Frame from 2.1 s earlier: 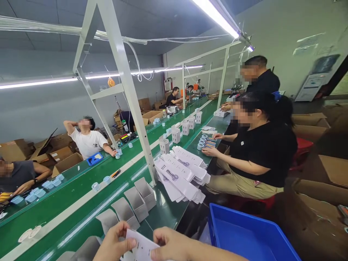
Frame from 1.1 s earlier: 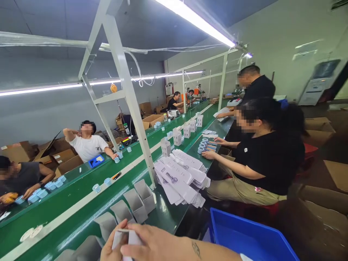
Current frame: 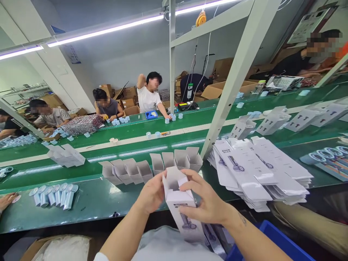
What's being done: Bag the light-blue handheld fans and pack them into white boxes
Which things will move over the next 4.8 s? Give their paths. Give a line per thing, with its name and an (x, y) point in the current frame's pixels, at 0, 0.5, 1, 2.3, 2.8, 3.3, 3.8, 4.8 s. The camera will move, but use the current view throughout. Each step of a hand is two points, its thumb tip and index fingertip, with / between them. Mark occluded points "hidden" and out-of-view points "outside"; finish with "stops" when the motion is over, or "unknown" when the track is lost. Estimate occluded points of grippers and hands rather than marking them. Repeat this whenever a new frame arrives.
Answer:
white cardboard box: (181, 205) (174, 189) (175, 212) (175, 210) (175, 208) (121, 236) (93, 198) (91, 188)
light-blue handheld fan: (70, 196) (70, 196) (70, 196) (70, 196) (70, 196) (70, 196) (70, 196) (73, 206)
left hand: (162, 182)/(172, 173) (157, 194)/(153, 200) (164, 198)/(166, 178) (173, 208)/(168, 189) (165, 191)/(165, 180) (121, 222)/(129, 221) (100, 216)/(90, 208) (77, 215)/(81, 221)
right hand: (182, 207)/(181, 192) (178, 201)/(177, 192) (179, 222)/(173, 199) (181, 229)/(170, 192) (177, 223)/(170, 191) (142, 233)/(131, 209) (94, 212)/(95, 198) (89, 209)/(92, 216)

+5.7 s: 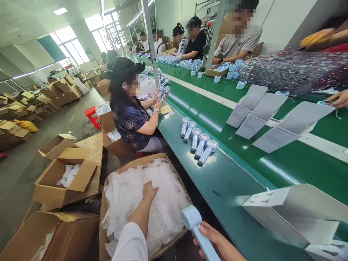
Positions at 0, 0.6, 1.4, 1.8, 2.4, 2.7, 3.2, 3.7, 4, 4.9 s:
light-blue handheld fan: (199, 232) outside hidden hidden hidden hidden hidden hidden outside outside
translucent plastic bag: hidden (168, 196) (267, 258) outside outside outside outside outside outside outside
left hand: (156, 190)/(153, 187) (171, 199)/(166, 189) (258, 251)/(249, 246) outside outside outside outside outside outside outside
right hand: (197, 226)/(198, 226) (215, 249)/(193, 223) unknown

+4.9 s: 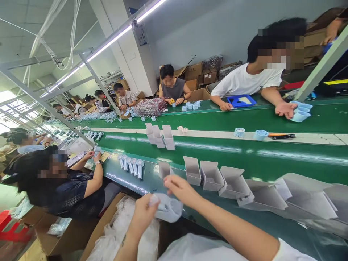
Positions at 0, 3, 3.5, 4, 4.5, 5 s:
light-blue handheld fan: (140, 169) (140, 169) (140, 169) (140, 167) (159, 174) (168, 182)
translucent plastic bag: hidden (124, 232) (144, 198) (166, 183) (148, 171) (156, 175)
left hand: (157, 200)/(158, 202) (124, 233)/(125, 231) (142, 203)/(147, 199) (145, 172)/(143, 174) (158, 183)/(162, 190) (161, 181)/(159, 180)
right hand: (165, 187)/(165, 188) (133, 195)/(135, 195) (143, 199)/(146, 202) (166, 183)/(166, 185) (158, 170)/(155, 174) (166, 174)/(162, 180)

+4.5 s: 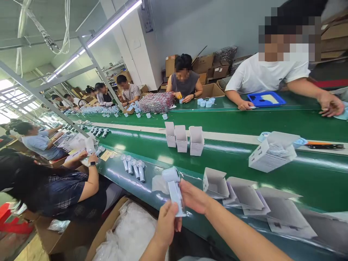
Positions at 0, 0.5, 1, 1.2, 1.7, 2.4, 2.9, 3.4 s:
light-blue handheld fan: (175, 190) (190, 205) (189, 220) (201, 232) (212, 242) (207, 242) (206, 246) (188, 223)
translucent plastic bag: (160, 185) (173, 194) (178, 199) (178, 194) (188, 193) (184, 207) (182, 216) (190, 226)
left hand: (175, 203)/(178, 211) (180, 202)/(176, 198) (174, 195)/(171, 197) (182, 205)/(181, 205) (188, 225)/(197, 222) (181, 223)/(187, 224) (193, 236)/(191, 227) (195, 241)/(187, 206)
right hand: (174, 186)/(169, 189) (190, 198)/(182, 201) (194, 240)/(182, 216) (198, 244)/(190, 207) (204, 235)/(204, 222) (200, 228)/(201, 222) (201, 226)/(206, 232) (192, 224)/(197, 221)

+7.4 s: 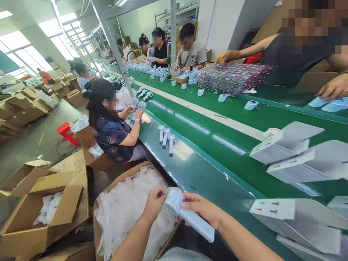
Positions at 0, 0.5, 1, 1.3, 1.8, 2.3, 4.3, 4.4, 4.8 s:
light-blue handheld fan: (188, 213) (247, 249) outside outside (301, 241) outside hidden hidden hidden
translucent plastic bag: (162, 193) (202, 193) (221, 212) (227, 217) (272, 223) outside hidden hidden hidden
left hand: (169, 196)/(166, 197) (197, 213)/(201, 218) (243, 235)/(234, 235) (261, 242)/(239, 235) (282, 239)/(252, 204) outside (153, 200)/(149, 200) (151, 196)/(150, 198) (148, 203)/(144, 209)
right hand: (183, 206)/(177, 202) (226, 223)/(219, 212) (250, 230)/(252, 241) (256, 248)/(244, 235) (289, 224)/(292, 227) outside unknown

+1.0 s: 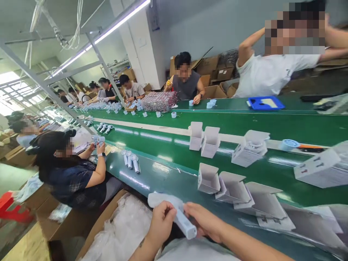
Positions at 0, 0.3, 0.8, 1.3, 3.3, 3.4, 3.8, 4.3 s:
light-blue handheld fan: (181, 219) (188, 225) (174, 190) (205, 134) hidden hidden hidden hidden
light-blue handheld fan: (135, 163) (135, 163) (135, 163) (135, 163) (135, 163) (135, 163) (135, 163) (141, 179)
translucent plastic bag: (163, 201) (167, 202) (175, 190) (203, 132) hidden hidden hidden hidden
translucent plastic bag: hidden hidden hidden hidden hidden hidden (125, 239) (118, 226)
left hand: (174, 209)/(172, 213) (180, 206)/(176, 211) (175, 195)/(170, 184) (193, 129)/(191, 129) (136, 233)/(133, 236) (133, 229)/(133, 232) (126, 236)/(124, 248) (123, 224)/(124, 226)
right hand: (180, 203)/(185, 210) (184, 212)/(183, 210) (182, 185)/(182, 186) (235, 146)/(225, 133) unknown

